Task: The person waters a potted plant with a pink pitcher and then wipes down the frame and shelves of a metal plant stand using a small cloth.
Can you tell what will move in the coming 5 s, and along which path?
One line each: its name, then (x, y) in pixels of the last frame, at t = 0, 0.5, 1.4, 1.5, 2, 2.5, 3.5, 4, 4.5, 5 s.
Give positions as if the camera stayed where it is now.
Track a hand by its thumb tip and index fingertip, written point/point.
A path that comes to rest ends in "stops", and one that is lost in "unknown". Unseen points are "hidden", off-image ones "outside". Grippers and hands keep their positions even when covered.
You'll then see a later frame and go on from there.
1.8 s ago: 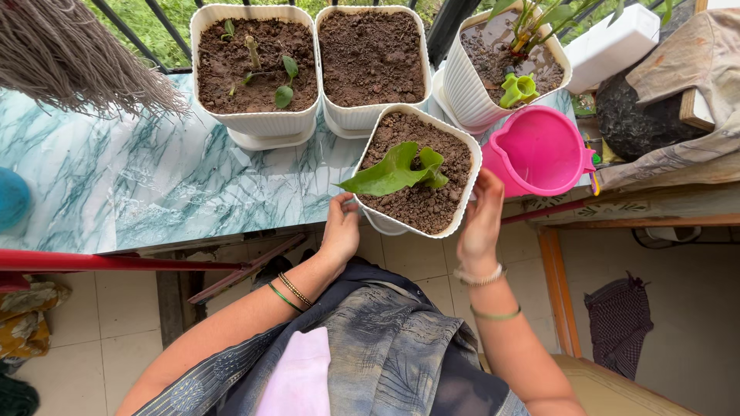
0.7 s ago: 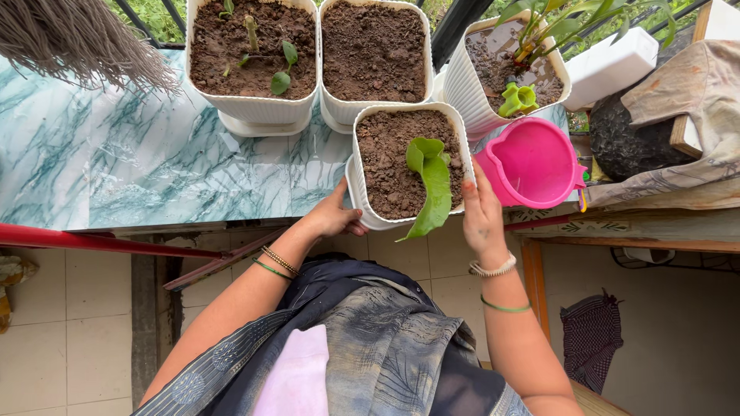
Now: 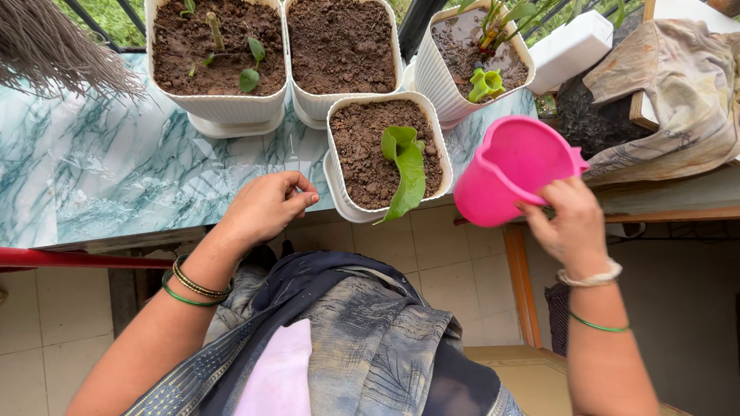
pink plastic pitcher: (518, 169) (487, 209) (458, 218) (451, 219) (440, 227) (332, 270) (244, 206) (217, 242) (216, 204) (116, 176)
left hand: (313, 200)/(309, 199) (336, 209)/(334, 196) (321, 218)/(323, 200) (319, 219)/(321, 201) (301, 218)/(306, 200) (232, 204)/(240, 185) (152, 160)/(111, 123) (133, 202)/(82, 176) (149, 163)/(98, 134) (196, 211)/(190, 171)
right hand: (521, 203)/(537, 199) (485, 252)/(518, 231) (442, 258)/(472, 231) (436, 259)/(465, 232) (419, 268)/(451, 246) (300, 342)/(338, 320) (204, 245)/(215, 210) (130, 284)/(139, 247) (125, 224)/(145, 196) outside

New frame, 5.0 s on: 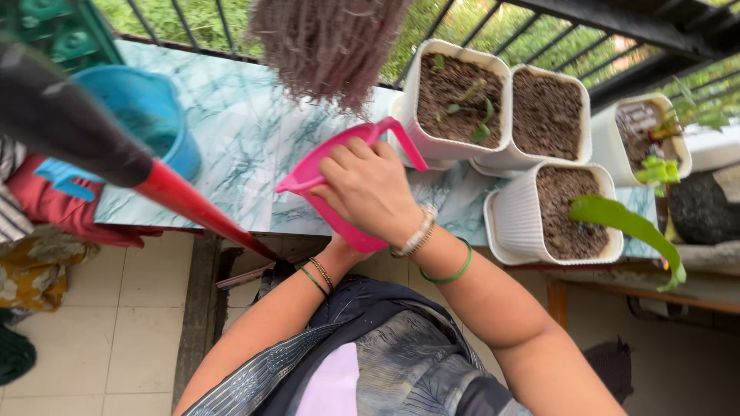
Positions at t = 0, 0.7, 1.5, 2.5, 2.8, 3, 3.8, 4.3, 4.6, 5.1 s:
white square pot with a long green leaf: (561, 214) (561, 214) (561, 214) (566, 208) (574, 207) (578, 208) (588, 207) (561, 209) (568, 210) (557, 210)
pink plastic pitcher: (341, 185) (299, 158) stops
black and white striped cloth: (634, 223) (634, 223) (603, 250) (582, 208) (586, 197) (591, 191) (592, 220) (582, 243) (572, 264) (545, 267)
left hand: (402, 228)/(402, 193) (501, 274)/(510, 255) (569, 293)/(559, 272) (593, 255)/(559, 244) (597, 281)/(566, 240) (597, 287)/(564, 246) (577, 302)/(574, 261) (516, 280)/(498, 266) (521, 270)/(493, 227) (501, 285)/(478, 266)
right hand: (312, 192)/(331, 177) (451, 275)/(446, 244) (622, 241)/(620, 222) (585, 212)/(584, 200) (586, 208)/(589, 193) (586, 211)/(594, 193) (591, 242)/(596, 221) (578, 258)/(588, 239) (576, 269)/(592, 252) (556, 269)/(580, 253)

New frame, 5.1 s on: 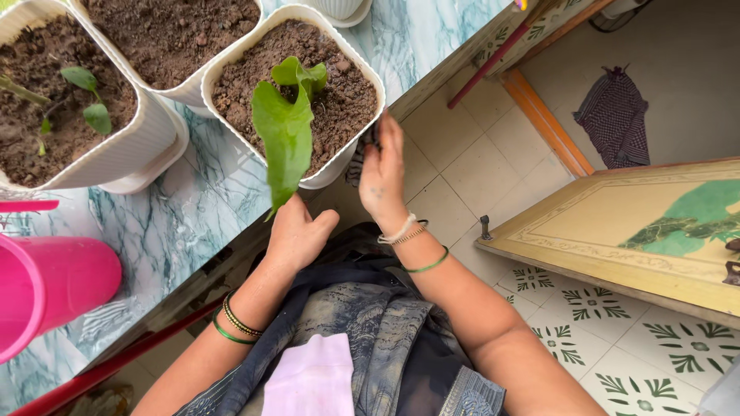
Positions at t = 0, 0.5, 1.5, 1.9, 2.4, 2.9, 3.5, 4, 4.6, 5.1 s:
black and white striped cloth: (362, 153) (356, 148) (314, 198) (241, 191) (219, 189) (286, 187) (489, 182) (705, 129) outside outside
left hand: (331, 213)/(306, 208) (328, 212)/(262, 160) (296, 208)/(294, 182) (279, 188)/(231, 156) (264, 188)/(230, 136) (303, 203)/(275, 176) (476, 185)/(483, 156) (705, 130)/(712, 101) outside outside
right hand: (373, 145)/(380, 108) (361, 153)/(370, 118) (312, 197)/(301, 179) (315, 235)/(300, 212) (322, 217)/(312, 202) (320, 221)/(313, 205) (527, 175)/(516, 159) (700, 141)/(695, 123) outside outside

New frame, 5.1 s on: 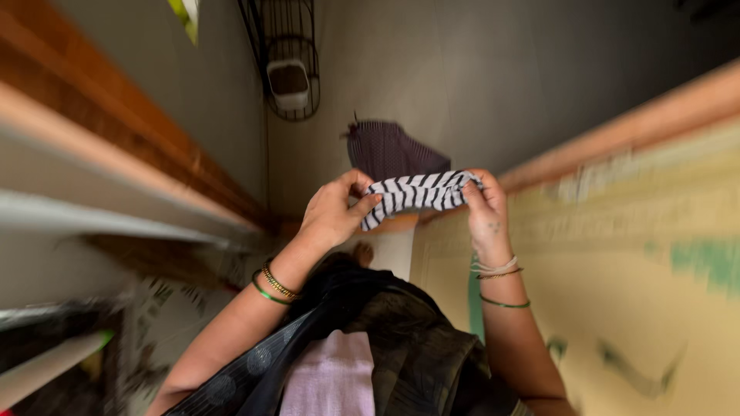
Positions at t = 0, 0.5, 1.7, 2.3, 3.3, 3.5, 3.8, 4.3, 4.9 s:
black and white striped cloth: (419, 193) (392, 40) outside outside outside outside outside outside outside
black metal wire plant stand: (287, 60) (287, 60) outside outside outside outside outside outside (295, 34)
left hand: (378, 196)/(371, 188) (392, 32)/(389, 24) outside outside outside outside outside (250, 40)/(260, 56) (256, 73)/(271, 88)
right hand: (467, 184)/(462, 180) (387, 63)/(379, 14) outside outside outside outside outside outside outside

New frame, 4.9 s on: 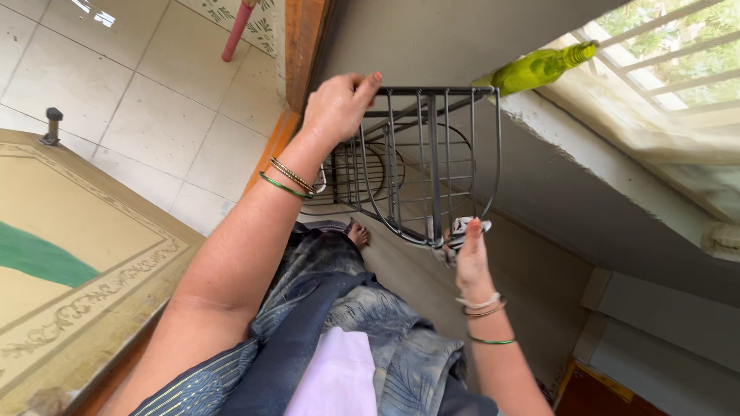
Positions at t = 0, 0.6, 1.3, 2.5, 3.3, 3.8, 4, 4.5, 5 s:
black and white striped cloth: (460, 236) (446, 185) (446, 232) (440, 93) (522, 174) (456, 96) (435, 91) (422, 86) (434, 85)
black metal wire plant stand: (414, 164) (429, 160) (422, 164) (405, 163) (416, 164) (428, 174) (433, 178) stops
left hand: (377, 76)/(364, 99) (443, 231)/(431, 124) (465, 183)/(430, 103) (467, 207)/(444, 115) (386, 113)/(356, 93) (373, 122)/(363, 101) (378, 125)/(366, 102) (388, 125)/(372, 102) (388, 129)/(371, 103)
right hand: (479, 220)/(457, 227) (459, 199)/(439, 179) (464, 243)/(438, 228) (443, 98)/(448, 82) (542, 167)/(550, 151) (407, 62)/(400, 46) (375, 87)/(368, 82) (360, 92)/(358, 76) (382, 76)/(390, 67)

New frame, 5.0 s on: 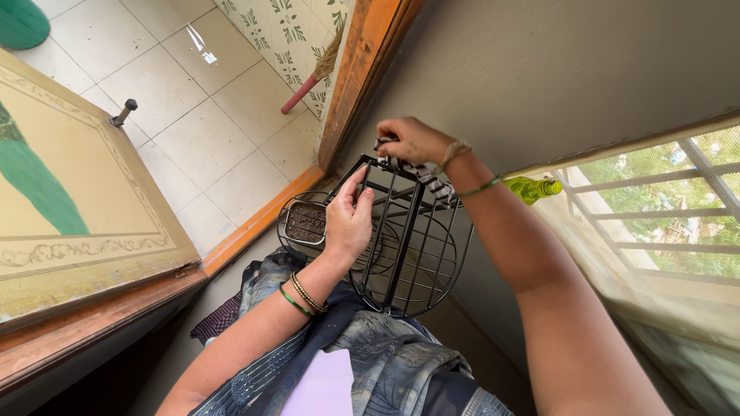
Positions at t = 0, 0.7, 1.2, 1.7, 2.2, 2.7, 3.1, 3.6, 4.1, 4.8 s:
black and white striped cloth: (421, 173) (456, 189) (468, 191) (470, 196) (452, 192) (445, 192) (445, 189) (444, 191) (423, 276) (559, 290)
left hand: (370, 190)/(364, 167) (374, 192)/(367, 169) (372, 194)/(365, 169) (369, 193)/(360, 172) (374, 178)/(368, 156) (370, 174)/(368, 154) (373, 176)/(372, 151) (366, 180)/(365, 158) (366, 185)/(365, 160) (419, 188)/(402, 148)
right hand: (382, 153)/(391, 149) (419, 181)/(427, 173) (453, 190)/(459, 180) (469, 175)/(464, 168) (453, 200)/(455, 187) (450, 205)/(450, 189) (452, 202)/(451, 189) (448, 202)/(447, 190) (429, 292)/(427, 281) (589, 279)/(607, 270)

